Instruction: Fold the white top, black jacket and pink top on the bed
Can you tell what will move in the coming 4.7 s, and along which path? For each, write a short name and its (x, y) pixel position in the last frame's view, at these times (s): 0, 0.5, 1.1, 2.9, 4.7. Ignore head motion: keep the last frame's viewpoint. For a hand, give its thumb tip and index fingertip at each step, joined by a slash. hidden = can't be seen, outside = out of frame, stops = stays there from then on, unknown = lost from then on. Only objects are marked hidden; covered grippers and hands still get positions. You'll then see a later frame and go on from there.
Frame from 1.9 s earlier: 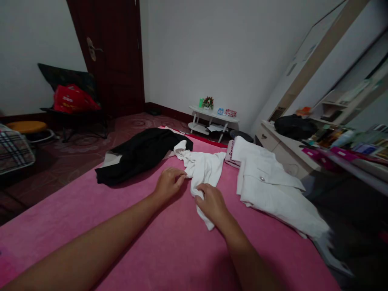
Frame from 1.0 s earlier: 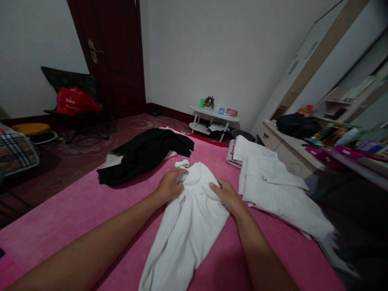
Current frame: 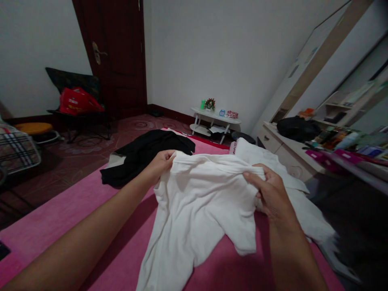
white sleeveless top: (200, 202) (204, 187) (203, 190) (198, 228) (197, 212)
left hand: (184, 158)/(185, 161) (187, 142)/(186, 131) (177, 249)/(182, 222) (138, 254)/(147, 262) (192, 153)/(196, 153)
right hand: (246, 174)/(250, 173) (241, 174)/(251, 157) (235, 207)/(237, 205) (274, 270)/(267, 258) (224, 171)/(222, 162)

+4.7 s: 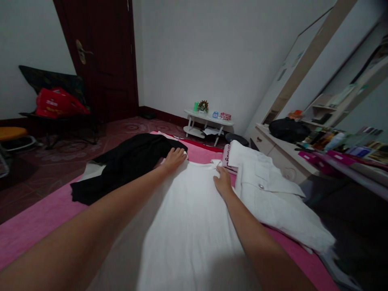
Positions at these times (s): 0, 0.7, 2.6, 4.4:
white sleeveless top: (188, 226) (191, 233) (171, 264) (195, 228)
left hand: (183, 158)/(187, 158) (191, 187)/(193, 177) outside/(111, 278) (193, 165)/(197, 162)
right hand: (217, 177)/(216, 167) (233, 181)/(230, 181) (163, 177)/(165, 175) (200, 187)/(194, 178)

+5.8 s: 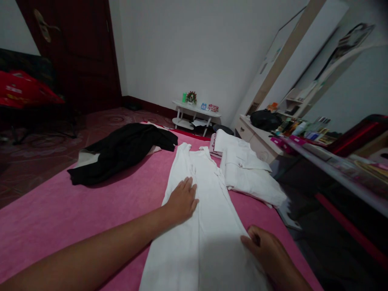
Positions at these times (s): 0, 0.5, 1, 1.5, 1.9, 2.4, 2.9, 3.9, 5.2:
white sleeveless top: (200, 218) (199, 211) (199, 209) (190, 208) (188, 206) (190, 200) (189, 196) (184, 210) (189, 191)
left hand: (197, 200)/(197, 186) (218, 179)/(219, 169) (222, 176)/(220, 173) (215, 161)/(208, 162) (198, 164)/(192, 165) (192, 167)/(195, 163) (192, 166)/(194, 164) (184, 165)/(189, 162) (174, 201)/(173, 208)
right hand: (243, 234)/(255, 244) (232, 230)/(229, 220) (237, 254)/(229, 230) (218, 249)/(211, 220) (189, 276)/(182, 244) (205, 161)/(205, 159) (199, 143)/(198, 143) (200, 240)/(196, 235) (208, 209)/(205, 210)

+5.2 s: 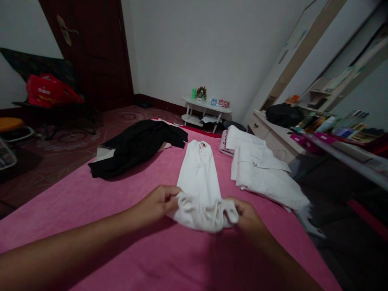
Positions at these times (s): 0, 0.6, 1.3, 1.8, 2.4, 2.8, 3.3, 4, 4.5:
white sleeveless top: (201, 190) (200, 182) (200, 182) (199, 179) (199, 201) (199, 202) (203, 203) (203, 184) (201, 187)
left hand: (186, 200)/(185, 207) (175, 188)/(185, 188) (183, 166)/(186, 164) (175, 218)/(190, 191) (179, 226)/(172, 234) (181, 190)/(179, 204) (180, 218)/(186, 179) (196, 165)/(200, 155) (208, 180)/(207, 166)
right hand: (221, 210)/(218, 211) (230, 200)/(222, 188) (220, 174)/(219, 170) (218, 220)/(212, 196) (226, 235)/(217, 223) (217, 224)/(210, 211) (231, 212)/(225, 208) (217, 168)/(219, 159) (207, 173)/(209, 165)

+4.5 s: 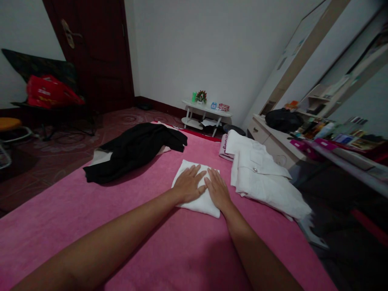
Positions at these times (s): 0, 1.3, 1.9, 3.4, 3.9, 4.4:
white sleeveless top: (200, 192) (196, 174) (259, 144) (269, 177) stops
left hand: (207, 185)/(206, 171) (207, 220)/(219, 199) (205, 208)/(214, 208) (205, 211)/(213, 214) (159, 133)/(161, 124) (138, 135)/(134, 133)
right hand: (206, 178)/(208, 169) (185, 183)/(198, 172) (265, 155)/(261, 139) (196, 179)/(201, 169) (200, 179)/(198, 173) (200, 179)/(198, 173)

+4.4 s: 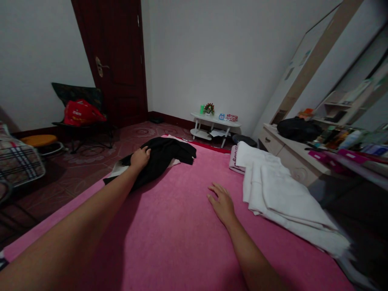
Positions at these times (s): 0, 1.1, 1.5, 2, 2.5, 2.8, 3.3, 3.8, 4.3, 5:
black jacket: (155, 158) (181, 180) stops
left hand: (150, 150)/(147, 148) (215, 215)/(219, 203) (216, 214)/(219, 202) (216, 214)/(218, 203) (215, 212)/(218, 202) (215, 209)/(218, 201) stops
right hand: (210, 194)/(208, 188) (224, 188)/(222, 183) (219, 192)/(217, 186) stops

